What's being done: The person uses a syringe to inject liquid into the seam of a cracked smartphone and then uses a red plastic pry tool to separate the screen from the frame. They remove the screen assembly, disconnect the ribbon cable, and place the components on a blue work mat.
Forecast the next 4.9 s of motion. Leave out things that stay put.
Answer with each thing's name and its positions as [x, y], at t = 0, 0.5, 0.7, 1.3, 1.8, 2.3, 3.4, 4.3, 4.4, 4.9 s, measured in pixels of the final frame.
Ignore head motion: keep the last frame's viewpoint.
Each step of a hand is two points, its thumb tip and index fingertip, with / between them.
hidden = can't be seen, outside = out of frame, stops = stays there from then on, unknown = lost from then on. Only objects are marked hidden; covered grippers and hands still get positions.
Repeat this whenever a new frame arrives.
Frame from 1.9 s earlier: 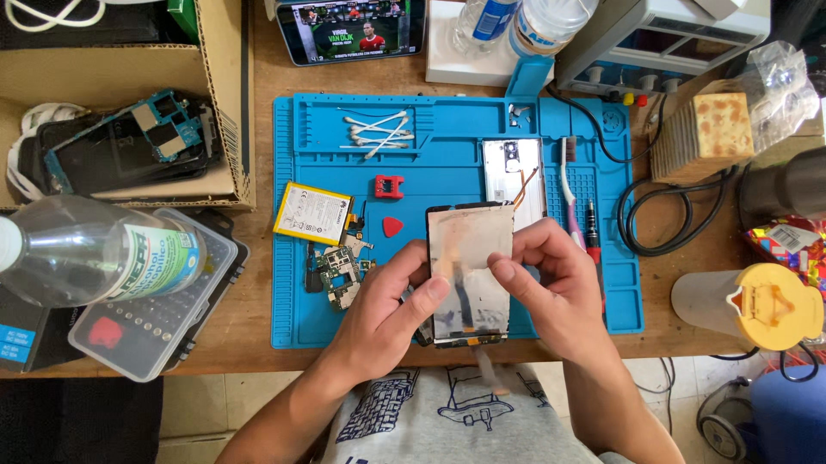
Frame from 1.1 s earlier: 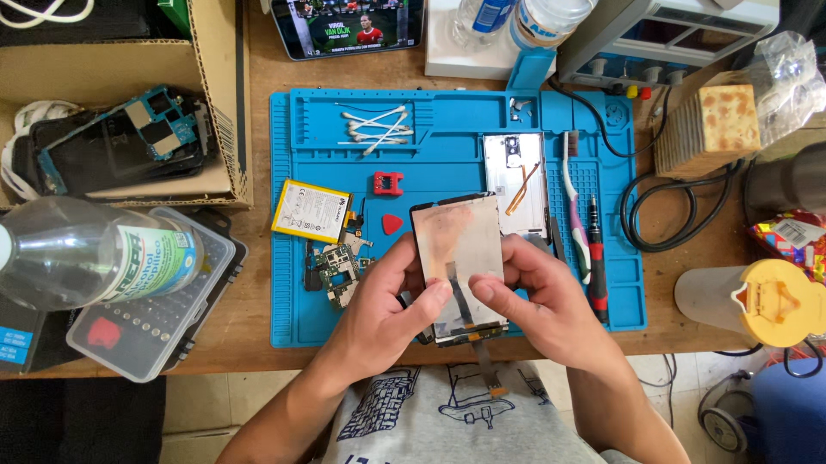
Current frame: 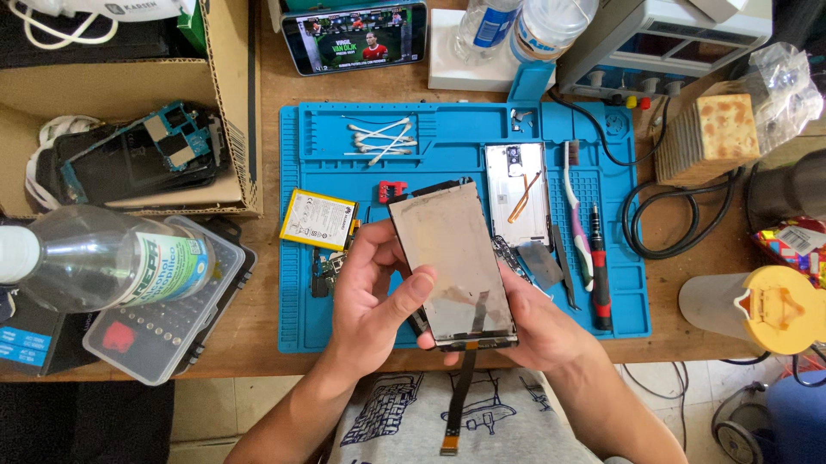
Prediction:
cracked phone screen assembly with ribbon cable: [452, 266] [458, 264] [450, 269] [423, 284] [424, 283] [424, 303] [461, 284] [474, 301] [473, 300] [467, 304]
left hand: [424, 274]/[413, 231] [391, 292]/[414, 234] [429, 331]/[441, 263] [395, 311]/[437, 232] [408, 347]/[421, 216] [384, 356]/[424, 233] [432, 268]/[431, 265] [438, 268]/[427, 301] [437, 272]/[429, 301] [437, 261]/[443, 278]
right hand: [522, 302]/[443, 266] [500, 335]/[473, 277] [465, 341]/[468, 278] [491, 352]/[482, 280] [449, 363]/[466, 290] [451, 366]/[452, 310] [498, 292]/[467, 293] [516, 265]/[516, 298] [503, 260]/[502, 293] [487, 265]/[516, 292]

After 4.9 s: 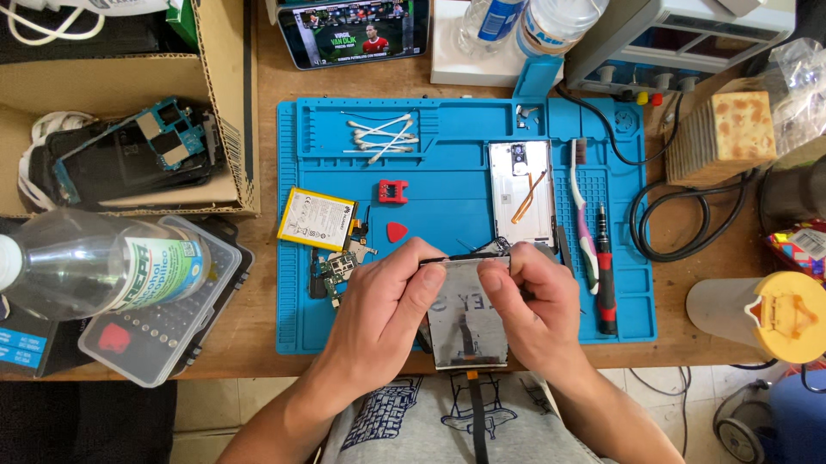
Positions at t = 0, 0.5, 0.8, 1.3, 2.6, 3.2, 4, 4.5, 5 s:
cracked phone screen assembly with ribbon cable: [469, 311] [481, 297] [488, 292] [470, 269] [467, 259] [471, 236] [491, 223] [469, 251] [475, 262]
left hand: [438, 267]/[443, 283] [459, 279]/[437, 299] [467, 283]/[462, 290] [440, 269]/[424, 295] [427, 281]/[418, 305] [437, 285]/[421, 310] [447, 306]/[427, 317] [434, 310]/[424, 313] [447, 285]/[428, 313]
right hand: [490, 270]/[519, 298] [513, 266]/[535, 292] [530, 260]/[546, 292] [508, 278]/[524, 303] [506, 270]/[525, 295] [503, 270]/[511, 301] [514, 264]/[523, 295] [506, 285]/[517, 312] [535, 278]/[513, 275]

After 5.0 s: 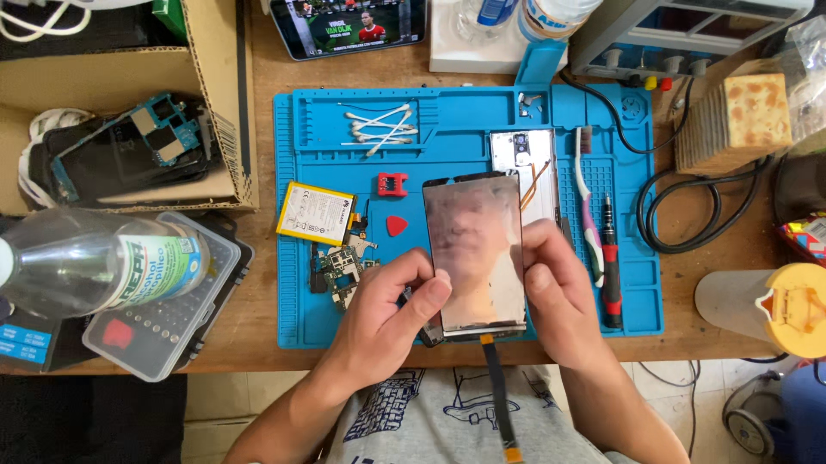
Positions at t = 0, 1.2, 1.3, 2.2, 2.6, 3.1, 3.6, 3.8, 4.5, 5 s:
cracked phone screen assembly with ribbon cable: [475, 255] [438, 233] [432, 241] [445, 258] [452, 264] [426, 264] [390, 239] [400, 245] [409, 248] [397, 249]
left hand: [446, 279]/[428, 308] [446, 284]/[453, 262] [445, 294]/[457, 251] [404, 291]/[380, 287] [407, 289]/[389, 285] [425, 321]/[413, 221] [336, 237]/[412, 203] [355, 237]/[421, 204] [363, 240]/[423, 204] [360, 271]/[393, 195]
right hand: [536, 272]/[515, 269] [449, 306]/[476, 251] [454, 312]/[470, 264] [514, 270]/[418, 289] [524, 292]/[427, 294] [441, 365]/[463, 266] [596, 269]/[604, 276] [572, 300]/[566, 300] [451, 317]/[458, 293] [454, 314]/[434, 273]

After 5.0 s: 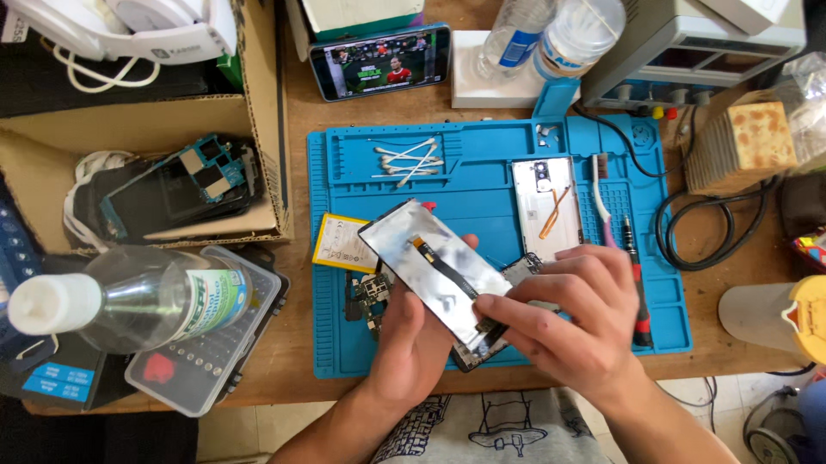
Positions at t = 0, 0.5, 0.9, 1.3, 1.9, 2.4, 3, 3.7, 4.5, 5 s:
cracked phone screen assembly with ribbon cable: [436, 273] [394, 250] [348, 235] [346, 243] stops
black phone frame with gray metal plate: [497, 312] [497, 312] [497, 312] [497, 312] [497, 312] [502, 307] [513, 298] [484, 300] [450, 287] [456, 299]
clear syringe with green needle hub: [556, 290] [556, 290] [556, 290] [556, 290] [556, 290] [556, 290] hidden hidden [560, 300] [656, 295]
left hand: [408, 295]/[427, 221] [496, 418]/[517, 441] [503, 451]/[511, 459] [497, 460]/[515, 461] [515, 421]/[527, 449] [529, 346]/[532, 269] [553, 338]/[537, 297] [453, 280]/[531, 281] [398, 262]/[511, 229] [420, 272]/[513, 238]
right hand: [507, 333]/[480, 294] [418, 274]/[411, 276] [350, 270]/[365, 281] [354, 276]/[352, 284] [435, 275]/[464, 255] [655, 301]/[639, 321] [583, 322]/[571, 315] [555, 273]/[551, 282] [554, 300]/[575, 297] [659, 304]/[685, 289]

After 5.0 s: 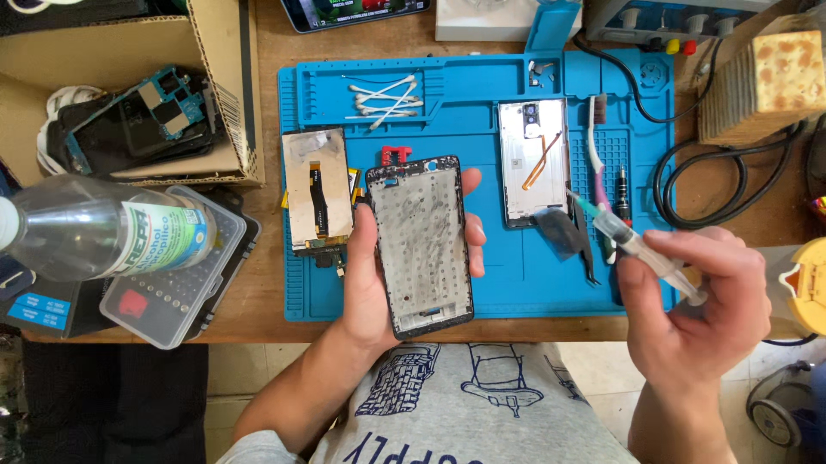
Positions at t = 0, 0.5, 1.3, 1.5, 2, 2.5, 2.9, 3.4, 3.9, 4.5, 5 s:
black phone frame with gray metal plate: [419, 246] [452, 283] [437, 241] [440, 239] [440, 238] [436, 236] [431, 238] [430, 237] [457, 260] [453, 269] [457, 272]
clear syringe with green needle hub: [638, 249] [592, 259] [566, 324] [548, 319] [538, 319] [543, 317] [564, 312] [611, 306] [601, 264] [585, 220] [549, 213]
left hand: [361, 209]/[475, 178] [398, 218]/[496, 191] [374, 186]/[461, 157] [375, 183]/[465, 155] [375, 184]/[466, 155] [370, 185]/[460, 153] [364, 185]/[453, 152] [363, 186]/[452, 154] [403, 196]/[494, 178] [395, 203]/[492, 185] [402, 204]/[498, 190]
right hand: [632, 256]/[664, 241] [609, 276]/[638, 258] [576, 331]/[588, 314] [556, 325]/[565, 302] [543, 324]/[554, 309] [547, 319]/[564, 309] [566, 312]/[584, 305] [615, 308]/[643, 298] [618, 274]/[641, 255] [606, 234]/[626, 215] [562, 218]/[579, 197]

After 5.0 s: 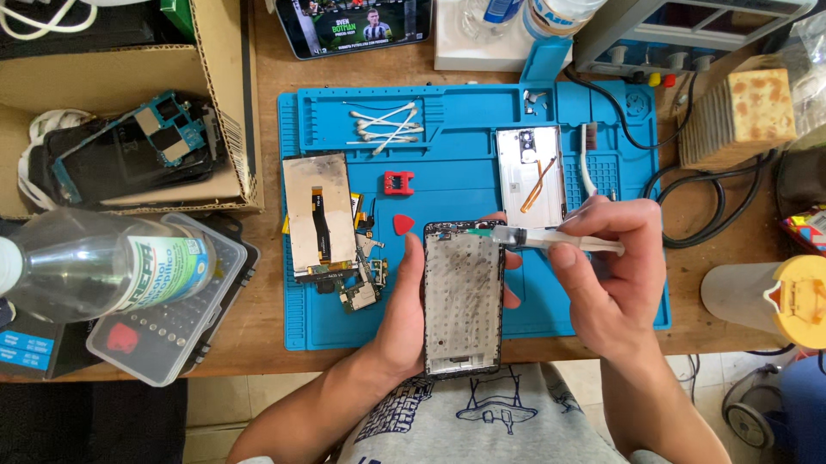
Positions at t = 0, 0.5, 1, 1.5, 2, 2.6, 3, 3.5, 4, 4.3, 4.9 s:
black phone frame with gray metal plate: [462, 298] [464, 298] [465, 298] [463, 298] [464, 294] [461, 291] [460, 288] [450, 271] [447, 264] [458, 249] [468, 244]
clear syringe with green needle hub: [549, 238] [554, 238] [549, 236] [572, 235] [598, 238] [600, 237] [607, 241] [584, 248] [576, 252] [588, 268] [594, 320]
left hand: [409, 233]/[499, 217] [410, 233]/[502, 221] [411, 233]/[501, 222] [410, 235]/[499, 223] [411, 232]/[495, 215] [407, 229]/[493, 211] [408, 231]/[489, 210] [396, 233]/[468, 207] [390, 233]/[458, 204] [398, 227]/[451, 191] [425, 282]/[400, 203]
right hand: [567, 248]/[581, 227] [566, 244]/[585, 229] [562, 241]/[582, 229] [586, 239]/[609, 231] [610, 239]/[637, 235] [612, 241]/[637, 236] [620, 242]/[645, 238] [592, 255]/[616, 247] [580, 260]/[601, 251] [591, 273]/[612, 265] [592, 331]/[613, 325]

